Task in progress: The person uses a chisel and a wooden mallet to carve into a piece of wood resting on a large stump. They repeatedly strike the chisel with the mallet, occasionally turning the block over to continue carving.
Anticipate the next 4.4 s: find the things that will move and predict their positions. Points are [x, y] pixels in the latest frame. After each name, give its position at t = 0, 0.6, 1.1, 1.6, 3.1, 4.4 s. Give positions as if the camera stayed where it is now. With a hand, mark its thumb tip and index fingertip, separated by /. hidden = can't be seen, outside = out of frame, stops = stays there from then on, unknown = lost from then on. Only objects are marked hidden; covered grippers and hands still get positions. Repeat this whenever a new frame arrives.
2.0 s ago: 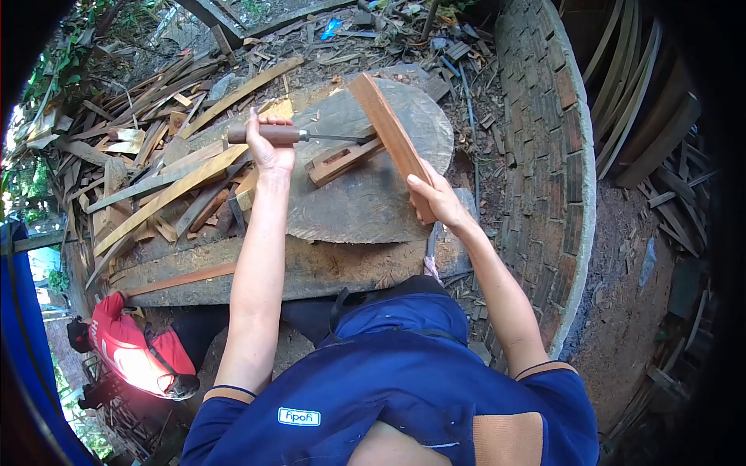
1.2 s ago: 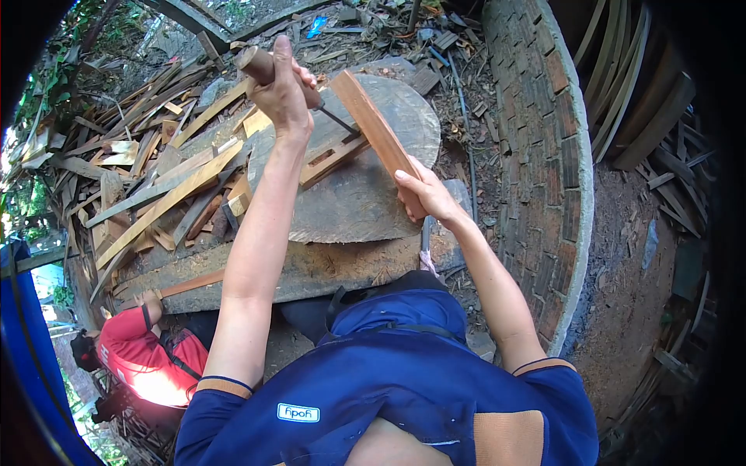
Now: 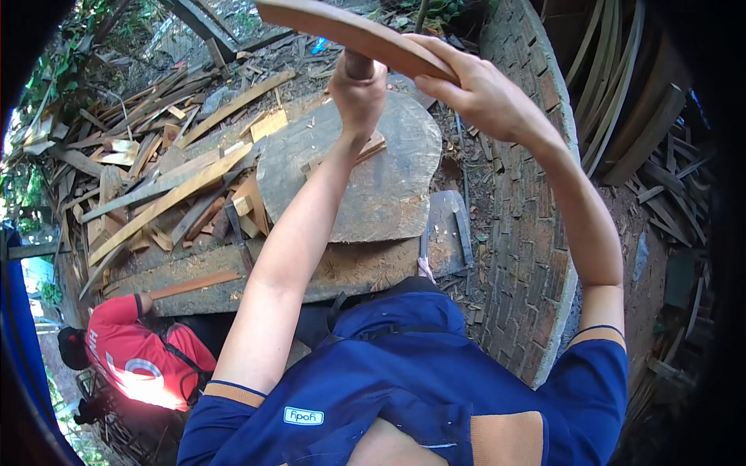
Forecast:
wood-handled chisel: [359, 68] [293, 138] [282, 145] [330, 70] [411, 90] [300, 108]
long reddish wooden mallet bar: [373, 41] [391, 138] [397, 144] [398, 144] [512, 52] [384, 137]
left hand: [385, 60]/[372, 56] [263, 114]/[265, 122] [244, 123]/[255, 134] [299, 31]/[315, 41] [435, 92]/[428, 85] [280, 71]/[281, 81]
right hand: [419, 78]/[406, 40] [403, 168]/[404, 153] [405, 169]/[405, 159] [406, 165]/[405, 157] [504, 121]/[512, 76] [400, 174]/[405, 154]

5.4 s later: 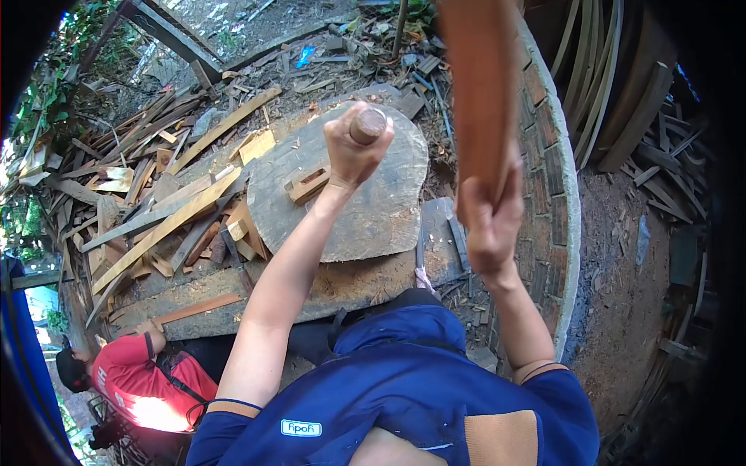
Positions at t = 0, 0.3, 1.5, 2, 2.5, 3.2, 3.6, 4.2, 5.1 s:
wood-handled chisel: [366, 127] [379, 145] [292, 131] [294, 121] [332, 125] [319, 120] [285, 143] [267, 164] [276, 129]
long reddish wooden mallet bar: [484, 99] [437, 105] [377, 149] [371, 151] [391, 104] [366, 114] [354, 152] [353, 153] [373, 142]
left hand: [391, 124]/[381, 116] [398, 141]/[390, 136] [284, 93]/[280, 106] [307, 93]/[301, 104] [358, 118]/[353, 123] [348, 113]/[344, 116] [272, 110]/[267, 119] [238, 142]/[237, 148] [212, 104]/[232, 102]
right hand: [462, 183]/[483, 124] [448, 215]/[478, 153] [394, 182]/[395, 166] [390, 183]/[391, 168] [426, 204]/[444, 140] [411, 188]/[415, 130] [382, 194]/[386, 160] [381, 193]/[385, 159] [390, 179]/[396, 158]

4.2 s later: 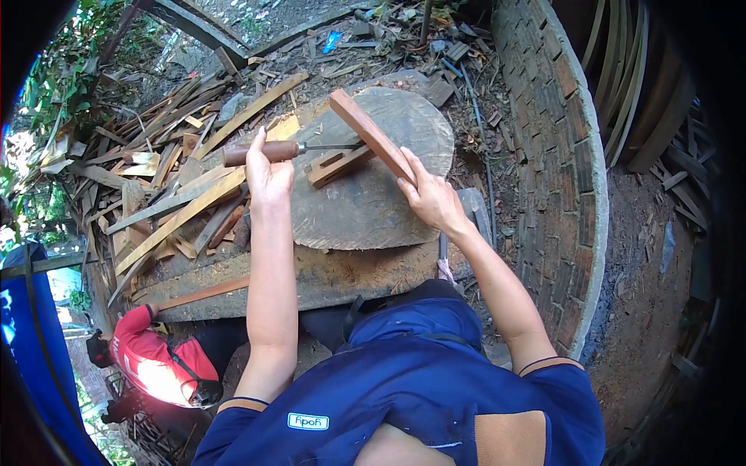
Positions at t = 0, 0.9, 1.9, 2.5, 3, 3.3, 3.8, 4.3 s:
wood-handled chisel: [288, 150] [294, 116] [317, 77] [321, 91] [290, 152] [292, 131] [313, 95] [369, 90]
long reddish wooden mallet bar: [375, 140] [396, 129] [382, 77] [354, 73] [398, 144] [404, 142] [401, 142] [362, 47]
left hand: [258, 128]/[257, 135] [227, 92]/[249, 90] [336, 53]/[310, 60] [342, 71]/[324, 73] [256, 134]/[263, 142] [259, 104]/[264, 117] [333, 72]/[327, 82] [393, 79]/[381, 72]
right hand: [403, 182]/[408, 147] [413, 167]/[420, 146] [409, 123]/[409, 99] [405, 134]/[395, 83] [412, 178]/[413, 163] [414, 174]/[415, 163] [414, 171]/[413, 163] [429, 92]/[422, 41]

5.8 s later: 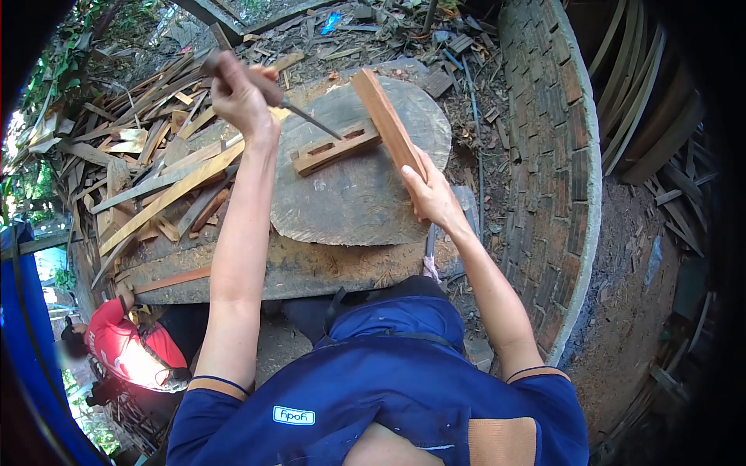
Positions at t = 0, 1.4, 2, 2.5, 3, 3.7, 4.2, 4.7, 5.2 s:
wood-handled chisel: [270, 93] [420, 146] [350, 92] [293, 134] [307, 200] [314, 182] [297, 190] [305, 186] [289, 155]
long reddish wooden mallet bar: [390, 134] [489, 103] [414, 115] [423, 130] [420, 134] [414, 116] stops
wood block with carved slots: [337, 148] [337, 148] [337, 148] [337, 148] [353, 137] [350, 132] [345, 124] [350, 142] [347, 145]
left hand: [226, 56]/[239, 63] [457, 153]/[434, 129] [387, 82]/[375, 89] [320, 144]/[308, 130] [323, 148]/[337, 164] [332, 180]/[316, 145] [331, 181]/[312, 149] [330, 179]/[316, 147] [318, 160]/[311, 146]
right hand: [404, 170]/[411, 147] [491, 164]/[495, 135] [445, 201]/[461, 141] [432, 182]/[443, 156] [429, 187]/[444, 160] [427, 166]/[443, 135] [426, 174]/[440, 140] stops

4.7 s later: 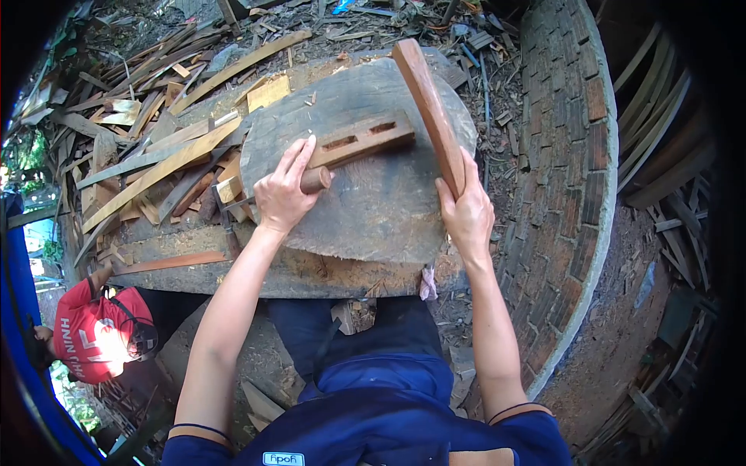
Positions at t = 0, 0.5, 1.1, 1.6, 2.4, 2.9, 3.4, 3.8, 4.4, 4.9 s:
wood-handled chisel: [297, 184] [281, 144] [272, 149] [306, 177] [283, 219] [292, 232] [308, 227] [300, 213] [258, 149] [277, 142]
long reddish wooden mallet bar: [434, 116] [433, 119] [432, 118] [435, 119] [444, 121] [445, 118] [448, 123] [432, 152] stops
wood block with carved slots: [360, 140] [353, 136] [351, 120] [367, 142] [370, 174] [372, 182] [378, 176] [369, 175] stops
left hand: [328, 177]/[314, 138] [315, 154]/[308, 135] [308, 134]/[298, 140] [326, 178]/[324, 139] [316, 210]/[334, 198] [327, 234]/[341, 204] [325, 227]/[346, 204] [331, 221]/[334, 196] [216, 69]/[227, 93] [253, 80]/[271, 85]
right hand: [443, 183]/[467, 148] [443, 184]/[466, 152] [445, 186]/[468, 152] [439, 184]/[465, 153] [442, 182]/[470, 155] [444, 180]/[471, 152] [445, 181]/[472, 155] [437, 213]/[462, 184] stops

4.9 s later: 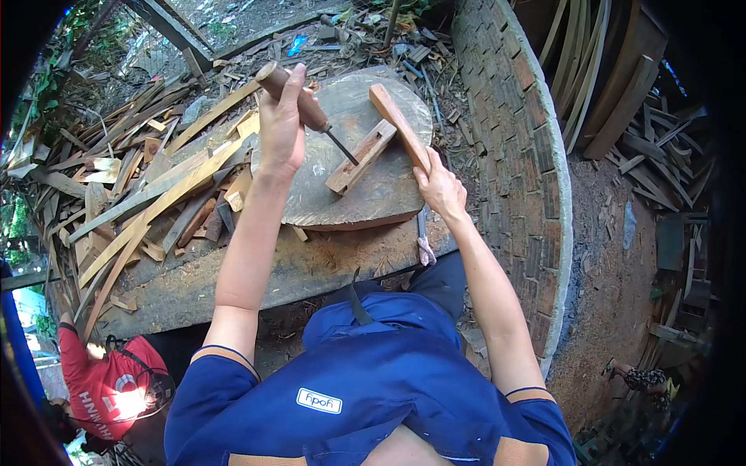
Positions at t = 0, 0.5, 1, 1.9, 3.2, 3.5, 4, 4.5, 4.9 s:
wood-handled chisel: [310, 111] [332, 80] [376, 88] [449, 133] [315, 90] [313, 94] [321, 84] [366, 60] [379, 62]
long reddish wooden mallet bar: [402, 129] [402, 128] [408, 135] [563, 135] [409, 149] [407, 147] [407, 148] [478, 60] [480, 38]
left hand: [300, 69]/[301, 79] [345, 45]/[339, 60] [403, 81]/[397, 76] [464, 145]/[465, 127] [293, 68]/[289, 56] [315, 62]/[312, 62] [318, 50]/[316, 56] [385, 60]/[376, 53] [397, 62]/[388, 54]
right hand: [416, 171]/[430, 148] [416, 170]/[430, 149] [417, 172]/[431, 149] [526, 191]/[535, 164] [417, 191]/[428, 172] [416, 189]/[427, 168] [415, 190]/[428, 168] [482, 92]/[486, 70] [478, 80]/[492, 31]

